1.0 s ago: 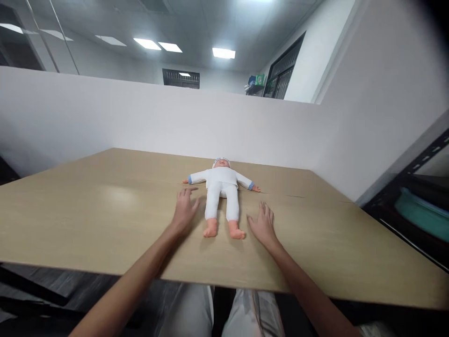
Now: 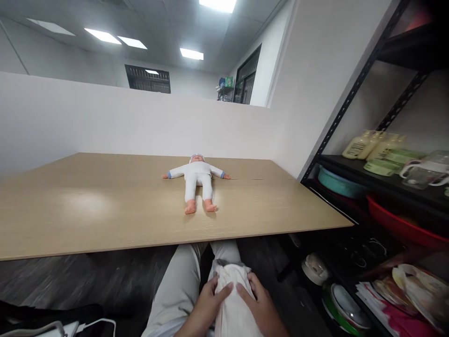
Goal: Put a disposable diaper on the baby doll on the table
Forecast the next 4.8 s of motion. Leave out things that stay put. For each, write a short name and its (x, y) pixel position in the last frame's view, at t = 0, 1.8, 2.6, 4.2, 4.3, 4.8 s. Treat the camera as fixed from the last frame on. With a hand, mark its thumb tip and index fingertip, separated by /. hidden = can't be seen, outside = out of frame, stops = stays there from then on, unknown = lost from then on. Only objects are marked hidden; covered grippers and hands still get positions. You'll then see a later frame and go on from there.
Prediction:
baby doll in white outfit: (198, 174) (198, 174) (197, 174) (195, 166) (195, 166) (196, 172)
white disposable diaper: (232, 298) (198, 263) (200, 257) (200, 196) (199, 196) (199, 191)
right hand: (240, 286)/(240, 286) (192, 237)/(188, 216) (191, 237)/(187, 217) (203, 181)/(205, 169) (204, 183)/(203, 173) (221, 197)/(210, 196)

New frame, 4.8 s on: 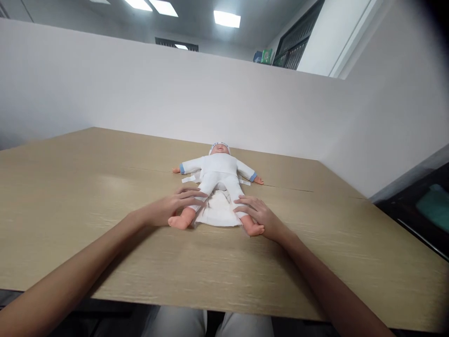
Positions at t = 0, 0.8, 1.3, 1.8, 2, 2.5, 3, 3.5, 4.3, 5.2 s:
baby doll in white outfit: (220, 174) (218, 189) stops
white disposable diaper: (219, 206) (219, 208) (221, 188) (218, 179) (217, 190) (219, 196) (221, 199) (219, 198) (217, 194) (212, 195)
left hand: (190, 222)/(206, 207) (210, 227)/(209, 211) (209, 177)/(208, 181) (212, 160)/(214, 165) (212, 170)/(212, 175) (222, 166)/(219, 168) (235, 188)/(237, 179) (237, 192)/(235, 180) (212, 181)/(213, 172) (185, 179)/(179, 187)
right hand: (252, 219)/(235, 213) (232, 231)/(230, 210) (236, 180)/(232, 183) (228, 166)/(225, 171) (230, 174)/(225, 180) (250, 197)/(252, 199) (247, 200)/(255, 206) (233, 178)/(240, 187) (238, 200)/(231, 182) (205, 181)/(215, 183)

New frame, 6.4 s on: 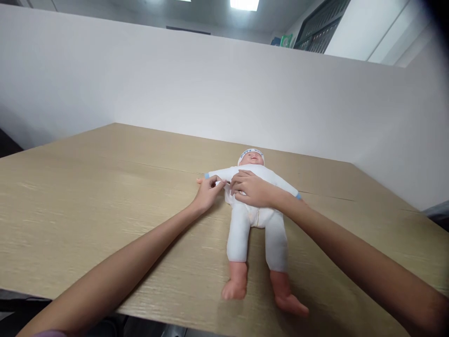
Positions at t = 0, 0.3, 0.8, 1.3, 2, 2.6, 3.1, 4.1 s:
white disposable diaper: (251, 205) (251, 202) (256, 204) (268, 205) (260, 203) (262, 204) stops
left hand: (228, 180)/(221, 189) (245, 178)/(237, 187) (252, 182)/(246, 180) (263, 228)/(259, 232) (256, 223)/(247, 226) (257, 223)/(254, 223) (256, 222)/(243, 212) (259, 215)/(251, 214)
right hand: (236, 193)/(234, 195) (239, 190)/(249, 186) (253, 183)/(259, 189) (273, 232)/(274, 222) (265, 230)/(266, 230) (263, 231)/(267, 229) (270, 223)/(276, 217) (272, 220)/(271, 224)

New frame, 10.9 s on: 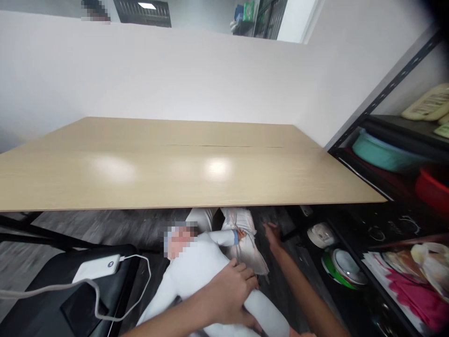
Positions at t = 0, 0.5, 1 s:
right hand: (261, 220)/(262, 219) (229, 226)/(226, 222) (238, 221)/(233, 218)

